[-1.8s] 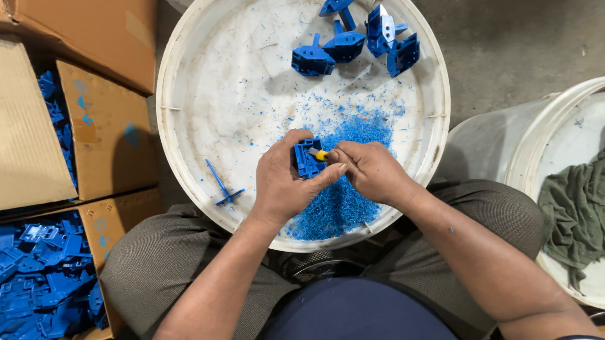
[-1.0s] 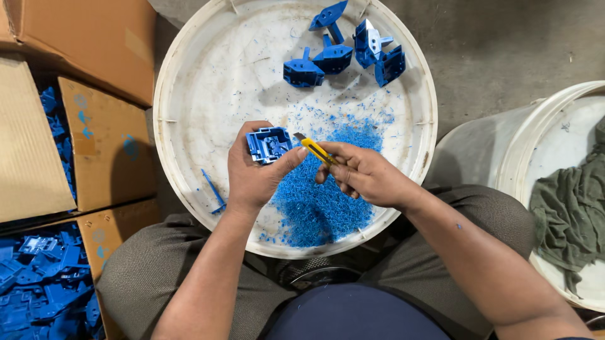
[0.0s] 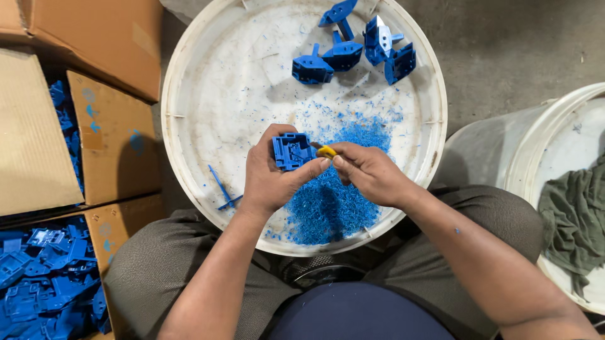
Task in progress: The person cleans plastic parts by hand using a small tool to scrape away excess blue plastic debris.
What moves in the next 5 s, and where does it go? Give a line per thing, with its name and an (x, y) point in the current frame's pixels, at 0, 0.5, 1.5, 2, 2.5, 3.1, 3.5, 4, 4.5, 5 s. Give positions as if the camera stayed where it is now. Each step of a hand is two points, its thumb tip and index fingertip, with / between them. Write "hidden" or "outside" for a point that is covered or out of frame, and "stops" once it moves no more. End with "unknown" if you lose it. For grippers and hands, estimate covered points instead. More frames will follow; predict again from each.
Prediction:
yellow utility knife: (328, 152) (323, 161) (323, 158) (326, 159) (322, 159) (321, 160) (322, 171) (324, 165) (319, 170) (322, 164)
blue plastic housing: (293, 151) (306, 161) (299, 156) (299, 160) (301, 160) (300, 160) (305, 168) (300, 164) stops
left hand: (326, 164)/(300, 140) (339, 175)/(311, 147) (332, 169)/(309, 144) (329, 176)/(308, 144) (332, 177)/(311, 146) (332, 176)/(311, 147) (327, 186)/(315, 152) (323, 187)/(314, 149) (327, 192)/(315, 152) (332, 186)/(315, 153)
right hand: (334, 161)/(321, 151) (333, 164)/(324, 156) (327, 162)/(322, 170) (332, 164)/(327, 156) (332, 168)/(324, 150) (335, 168)/(324, 150) (329, 175)/(333, 175) (330, 173)/(327, 158) (328, 179)/(327, 164) (327, 174)/(328, 162)

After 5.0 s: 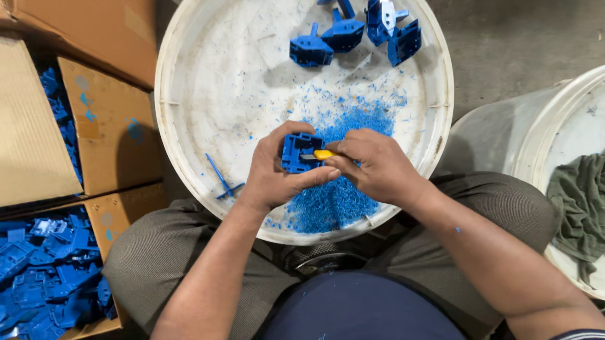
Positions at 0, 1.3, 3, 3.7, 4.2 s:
yellow utility knife: (323, 154) (329, 150) (379, 107) (323, 154) (371, 124)
blue plastic housing: (302, 153) (303, 155) (273, 157) hidden hidden
blue plastic housing: (310, 50) (310, 50) (310, 50) (310, 50) (318, 84)
left hand: (334, 176)/(316, 142) (338, 174)/(309, 134) (285, 160)/(263, 150) (126, 185)/(110, 181) (292, 80)/(297, 62)
right hand: (328, 164)/(330, 151) (331, 154)/(339, 157) (383, 121)/(370, 117) (324, 171)/(324, 158) (374, 138)/(368, 118)

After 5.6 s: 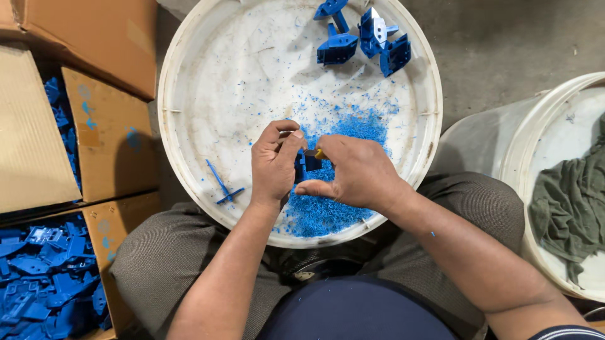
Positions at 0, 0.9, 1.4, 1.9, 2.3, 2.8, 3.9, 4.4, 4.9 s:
yellow utility knife: (320, 153) (321, 155) (319, 163) (364, 154) (361, 155) (323, 161) (334, 153) (336, 141) (336, 139)
blue plastic housing: (302, 162) (310, 163) (309, 167) (348, 163) (343, 167) (307, 166) (308, 158) (319, 155) (312, 156)
left hand: (299, 134)/(301, 130) (303, 135)/(301, 132) (302, 137)/(301, 133) (350, 134)/(350, 129) (348, 134)/(348, 130) (310, 139)/(302, 131) (294, 122)/(300, 124) (297, 125)/(308, 139) (297, 123)/(309, 142)
right hand: (298, 195)/(323, 161) (299, 193)/(328, 163) (298, 194)/(329, 171) (339, 177)/(363, 157) (343, 178)/(367, 165) (305, 184)/(329, 166) (314, 164)/(333, 162) (310, 179)/(340, 148) (311, 186)/(343, 147)

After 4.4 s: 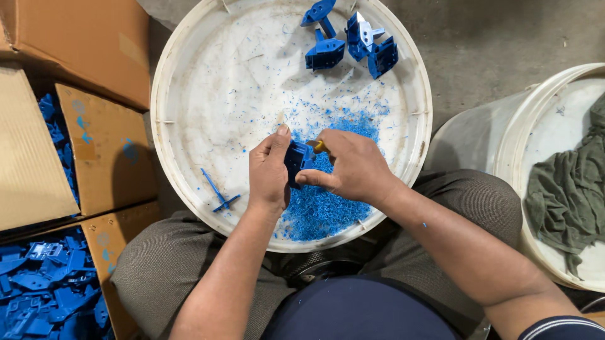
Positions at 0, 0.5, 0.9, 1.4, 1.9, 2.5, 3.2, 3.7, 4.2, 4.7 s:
yellow utility knife: (320, 145) (319, 143) (317, 153) (317, 156) (319, 165) (320, 152) (309, 164) stops
blue plastic housing: (297, 161) (295, 160) (296, 161) (298, 163) (293, 157) (292, 143) (285, 157) (288, 161) stops
left hand: (281, 131)/(293, 144) (281, 129)/(294, 148) (283, 128)/(294, 151) (288, 130)/(296, 155) (279, 130)/(287, 148) (293, 153)/(287, 151) (274, 128)/(278, 146) (272, 126)/(273, 153) (275, 127)/(275, 154) (278, 128)/(276, 155)
right hand: (296, 183)/(324, 152) (297, 190)/(327, 150) (294, 194)/(328, 157) (295, 195)/(324, 160) (299, 175)/(327, 174) (296, 168)/(329, 162) (305, 167)/(311, 166) (301, 171)/(301, 163) stops

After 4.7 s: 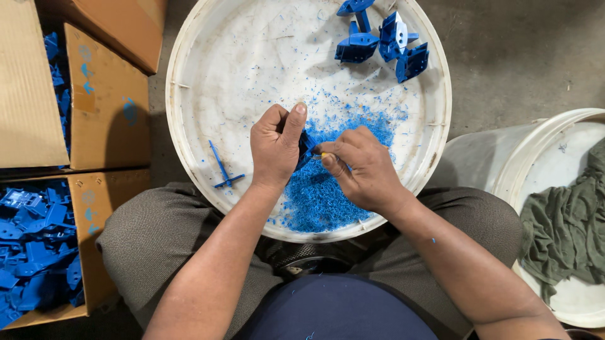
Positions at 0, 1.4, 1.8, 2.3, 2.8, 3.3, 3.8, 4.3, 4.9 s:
yellow utility knife: (324, 156) (333, 152) (336, 147) (339, 140) (332, 144) (328, 146) (325, 153) stops
left hand: (301, 108)/(292, 137) (304, 108)/(294, 137) (301, 106)/(294, 135) (312, 111)/(310, 131) (314, 113)/(306, 135) (314, 113)/(306, 137) (309, 111)/(303, 135) stops
right hand: (321, 159)/(320, 153) (318, 160)/(319, 143) (328, 144)/(320, 141) (310, 171)/(333, 136) (309, 175)/(333, 146) (302, 186)/(332, 149) (301, 179)/(330, 161) stops

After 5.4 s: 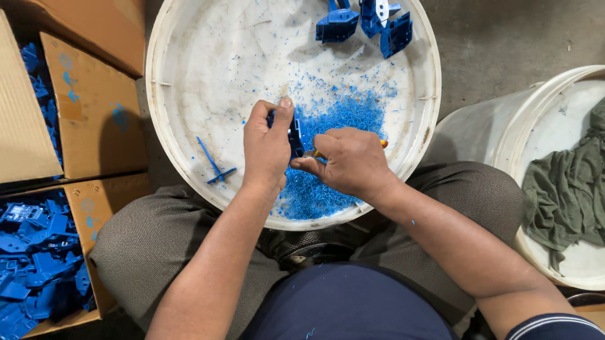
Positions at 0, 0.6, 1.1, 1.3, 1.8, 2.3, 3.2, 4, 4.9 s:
yellow utility knife: (319, 153) (319, 139) (314, 147) (324, 135) (324, 138) (319, 162) (322, 147) (337, 131) (329, 135)
blue plastic housing: (293, 136) (293, 129) (291, 128) (291, 131) (293, 133) (293, 131) (295, 134) (300, 132) (303, 145)
left hand: (284, 100)/(286, 120) (261, 103)/(272, 115) (260, 103)/(272, 117) (265, 100)/(274, 118) (270, 99)/(277, 119) (276, 100)/(281, 118) (269, 101)/(285, 120) (297, 107)/(284, 110) (286, 120)/(285, 113)
right hand: (292, 168)/(328, 158) (297, 150)/(321, 154) (294, 155)/(326, 159) (295, 162)/(321, 141) (295, 162)/(322, 141) (295, 177)/(322, 168) (301, 164)/(328, 151) (320, 137)/(322, 135) (304, 182)/(328, 142)

